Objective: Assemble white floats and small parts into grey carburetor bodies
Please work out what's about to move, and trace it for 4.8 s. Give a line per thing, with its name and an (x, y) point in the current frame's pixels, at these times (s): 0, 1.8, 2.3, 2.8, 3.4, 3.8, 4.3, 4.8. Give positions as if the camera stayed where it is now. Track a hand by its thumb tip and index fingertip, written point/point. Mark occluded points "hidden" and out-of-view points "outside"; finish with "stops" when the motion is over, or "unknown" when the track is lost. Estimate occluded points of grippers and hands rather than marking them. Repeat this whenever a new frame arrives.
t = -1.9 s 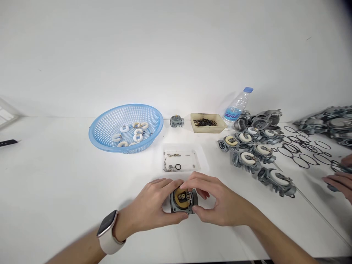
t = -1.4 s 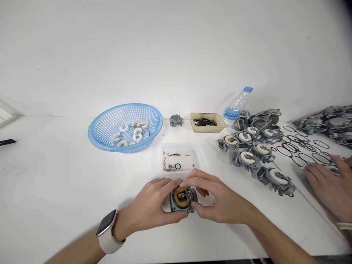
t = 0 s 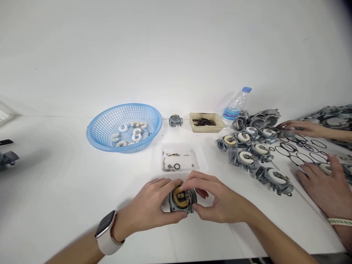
grey carburetor with yellow float: (182, 198) (304, 166) (302, 164) (297, 162) stops
grey carburetor body: (7, 159) hidden (1, 168) (118, 176) (177, 202) (177, 207) (169, 210) (169, 200)
right hand: (197, 204)/(179, 191) (307, 163)/(316, 162) unknown

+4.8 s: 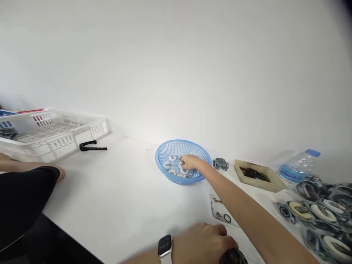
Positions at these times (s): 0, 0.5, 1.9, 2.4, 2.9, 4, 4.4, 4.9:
grey carburetor body: (233, 258) outside (233, 259) stops
white horseshoe float: hidden (195, 168) (233, 255) stops
clear plastic parts tray: (223, 210) (223, 210) (223, 210) (223, 210) (223, 210) (225, 219) (222, 217) (225, 219)
left hand: outside/(235, 251) outside/(231, 252) outside/(238, 245) outside/(237, 250) outside/(234, 246) (214, 209)/(203, 214) (215, 212)/(202, 213) (213, 212)/(203, 215)
right hand: (180, 169)/(181, 165) (195, 169)/(195, 168) (243, 212)/(239, 212) (216, 206)/(205, 198) (215, 202)/(207, 195) (219, 209)/(215, 209) (216, 206)/(209, 202) (216, 207)/(208, 203)

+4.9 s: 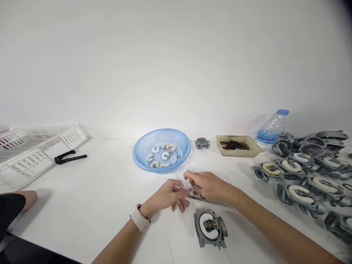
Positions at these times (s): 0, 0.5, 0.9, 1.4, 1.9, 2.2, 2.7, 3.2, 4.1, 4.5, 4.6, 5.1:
clear plastic parts tray: (210, 193) (211, 198) (211, 197) (212, 198) (214, 204) (214, 205) (213, 204) (214, 194) (210, 192) stops
left hand: (191, 191)/(184, 195) (191, 190)/(184, 194) (190, 190)/(185, 193) (190, 190)/(185, 193) (191, 190)/(185, 195) (191, 190)/(185, 195) (191, 189)/(185, 194) (206, 218)/(194, 205) (218, 253)/(207, 220) (217, 246)/(212, 217) (216, 245)/(212, 216) (219, 244)/(215, 216)
right hand: (196, 186)/(189, 184) (199, 188)/(189, 184) (199, 188)/(190, 185) (198, 188)/(190, 186) (201, 190)/(192, 190) (201, 189)/(193, 191) (205, 190)/(195, 191) (217, 196)/(217, 205) (217, 197)/(210, 202) (222, 212)/(218, 218) (220, 215)/(216, 220) (216, 212)/(213, 216)

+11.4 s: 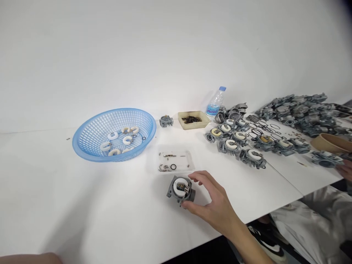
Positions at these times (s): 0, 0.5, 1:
right hand: (185, 200)/(187, 179) (183, 198)/(189, 181) (194, 193)/(192, 177)

